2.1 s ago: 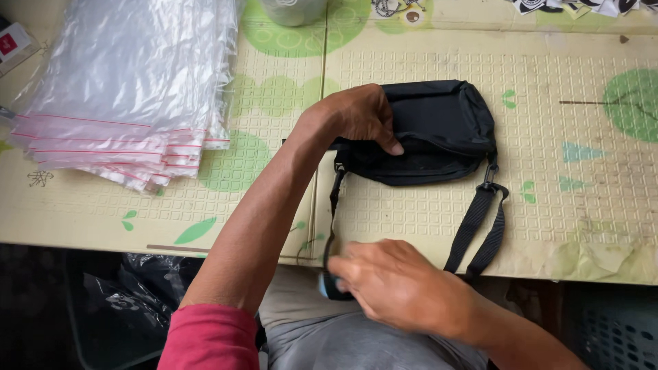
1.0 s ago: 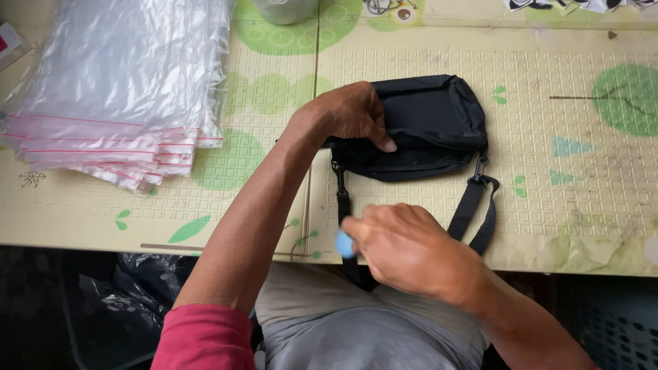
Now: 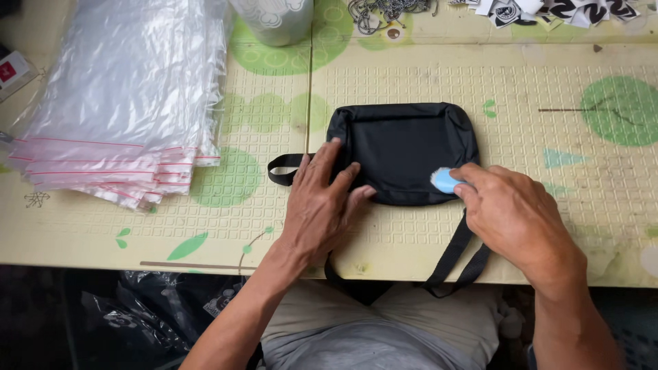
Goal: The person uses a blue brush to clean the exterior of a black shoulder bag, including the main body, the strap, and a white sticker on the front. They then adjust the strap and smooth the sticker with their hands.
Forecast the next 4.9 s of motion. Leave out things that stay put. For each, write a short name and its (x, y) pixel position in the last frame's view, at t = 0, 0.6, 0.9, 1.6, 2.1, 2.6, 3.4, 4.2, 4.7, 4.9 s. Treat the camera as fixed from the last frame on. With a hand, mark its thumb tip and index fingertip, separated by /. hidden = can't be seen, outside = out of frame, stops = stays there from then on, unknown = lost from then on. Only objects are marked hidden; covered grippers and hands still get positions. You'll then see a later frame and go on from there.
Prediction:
black shoulder bag: (402, 153) (401, 154) (402, 151) (532, 114) (417, 148) (413, 146) (413, 158) (406, 148) (405, 147) (407, 152)
blue brush: (454, 182) (457, 178) (537, 164) (539, 169) (529, 172) (374, 172) (387, 114) (482, 110) (484, 105) (452, 194)
left hand: (369, 191)/(357, 166) (391, 215)/(384, 176) (486, 215)/(461, 158) (500, 158)/(548, 118) (341, 150)/(329, 146) (347, 175)/(334, 152) (371, 182)/(347, 148) (385, 188)/(348, 156) (391, 196)/(349, 156) (388, 196)/(349, 155)
right hand: (462, 189)/(454, 177) (466, 187)/(451, 171) (550, 163)/(544, 167) (533, 167)/(524, 161) (526, 162)/(513, 160) (382, 175)/(370, 164) (400, 111)/(387, 108) (485, 118)/(482, 108) (495, 113)/(486, 92) (460, 192)/(437, 189)

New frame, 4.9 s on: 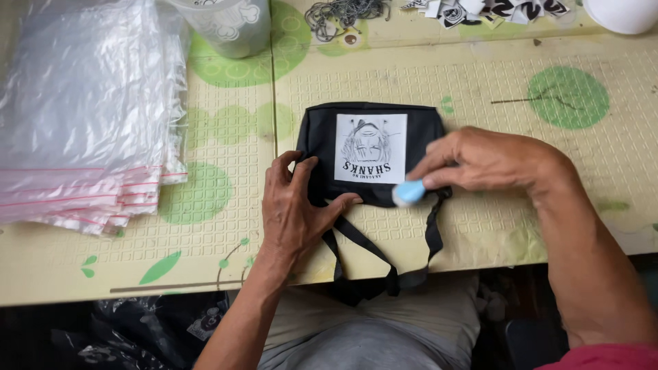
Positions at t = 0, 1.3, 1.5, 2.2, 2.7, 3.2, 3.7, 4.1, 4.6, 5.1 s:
blue brush: (417, 189) (358, 149) (342, 163) (352, 182) (356, 182) (491, 156) (459, 119) (469, 172) (380, 195) (390, 196)
left hand: (357, 197)/(316, 161) (355, 203)/(304, 148) (356, 204)/(285, 138) (354, 205)/(301, 147) (354, 214)/(303, 147) (356, 208)/(305, 148) (356, 210)/(307, 148) (336, 186)/(329, 172) (336, 158)/(314, 165) (335, 158)/(328, 165)
right hand: (423, 187)/(404, 185) (363, 152)/(350, 145) (344, 167)/(332, 161) (361, 178)/(354, 181) (362, 188)/(360, 185) (489, 174)/(490, 160) (462, 132)/(459, 117) (478, 188)/(477, 160) (391, 213)/(381, 190) (406, 218)/(385, 205)

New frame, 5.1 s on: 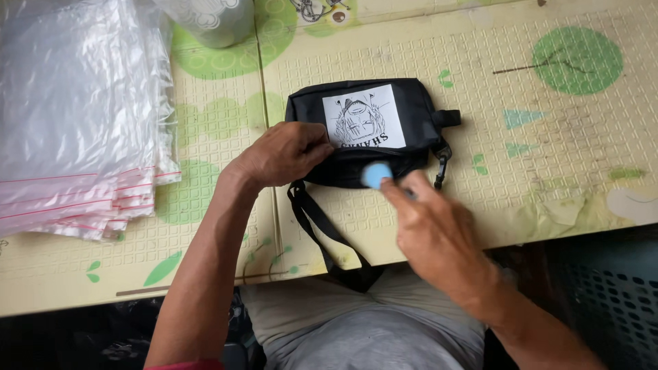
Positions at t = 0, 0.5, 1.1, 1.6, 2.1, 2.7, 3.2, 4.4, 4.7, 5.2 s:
blue brush: (387, 182) (425, 219) (443, 194) (472, 164) (491, 76) (447, 127) (454, 134) (526, 89) (505, 108) (549, 82)
left hand: (327, 146)/(321, 153) (351, 154)/(327, 162) (428, 92)/(419, 96) (411, 77)/(411, 114) (407, 107)/(405, 109) (401, 97)/(403, 107) (403, 93)/(397, 109) (450, 131)/(426, 115) (445, 131)/(429, 117) (449, 141)/(432, 139)
right hand: (405, 204)/(382, 191) (432, 225)/(410, 208) (455, 208)/(440, 195) (482, 182)/(477, 159) (500, 99)/(496, 70) (460, 141)/(441, 131) (456, 121)/(441, 109) (486, 121)/(519, 96) (485, 134)/(507, 119) (512, 134)/(564, 84)

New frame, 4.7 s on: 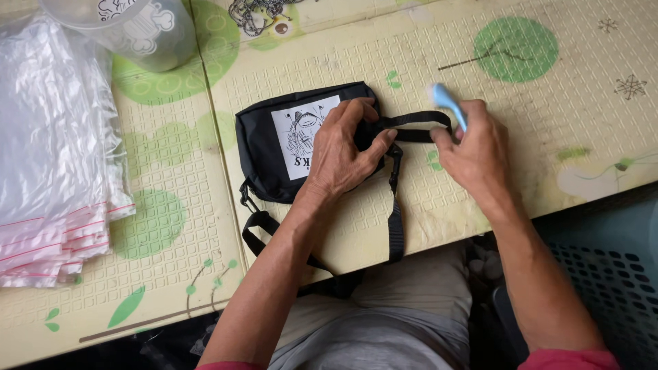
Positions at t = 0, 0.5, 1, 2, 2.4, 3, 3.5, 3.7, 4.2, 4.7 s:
blue brush: (450, 104) (482, 76) (495, 110) (418, 68) (387, 89) (348, 117) (411, 108) (397, 80) (381, 72) (346, 132)
left hand: (391, 135)/(374, 122) (398, 143)/(383, 142) (401, 142)/(383, 144) (413, 148)/(379, 126) (337, 99)/(359, 109) (297, 94)/(331, 76) (293, 90)/(329, 77) (305, 114)/(325, 73) (285, 99)/(316, 77) (266, 186)/(263, 159)
right hand: (435, 131)/(454, 114) (455, 130)/(496, 77) (503, 131)/(496, 108) (405, 81)/(421, 104) (403, 94)/(397, 88) (356, 117)/(346, 115) (417, 115)/(417, 105) (403, 87)/(402, 71) (394, 91)/(392, 64) (356, 146)/(348, 126)

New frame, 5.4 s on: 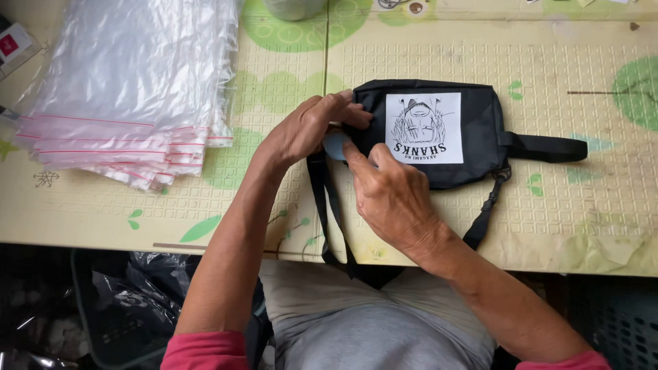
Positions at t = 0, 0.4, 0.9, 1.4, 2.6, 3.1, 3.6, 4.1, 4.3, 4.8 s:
blue brush: (341, 149) (340, 173) (329, 160) (344, 162) (356, 127) stops
left hand: (351, 94)/(375, 122) (352, 93)/(377, 123) (342, 81)/(376, 124) (334, 79)/(371, 129) (343, 190)/(329, 179) (322, 185)/(327, 174) (331, 207)/(353, 187) (355, 249)/(362, 234) (318, 270)/(325, 267) (336, 161)/(335, 141)
right hand: (360, 168)/(346, 150) (342, 192)/(335, 180) (339, 173)/(331, 165) (353, 178)/(345, 154) (347, 151)/(363, 138) stops

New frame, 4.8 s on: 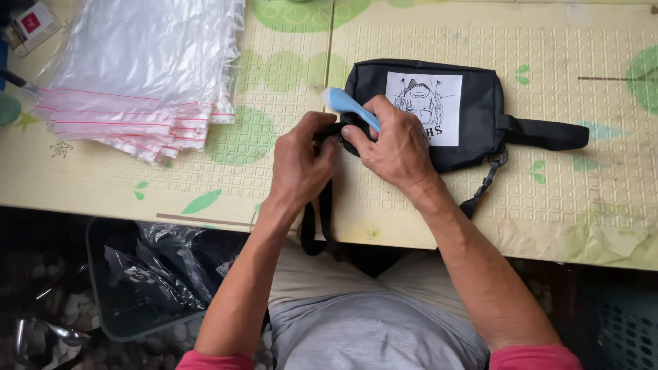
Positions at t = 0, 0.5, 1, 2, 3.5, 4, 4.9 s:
black shoulder bag: (425, 116) (419, 114) (411, 122) (415, 120) (422, 118) (425, 118) (429, 115)
blue brush: (356, 108) (337, 121) (323, 195) (386, 144) (367, 127) (359, 144) (377, 212)
left hand: (333, 138)/(332, 118) (323, 129)/(333, 117) (317, 141)/(332, 115) (329, 143)/(345, 152) (364, 172)/(355, 140) (357, 177)/(366, 148) (346, 185)/(360, 151)
right hand: (347, 130)/(362, 120) (350, 132)/(341, 121) (334, 199)/(321, 194) (394, 151)/(384, 137) (380, 140)/(369, 121) (376, 156)/(358, 142) (387, 218)/(373, 201)

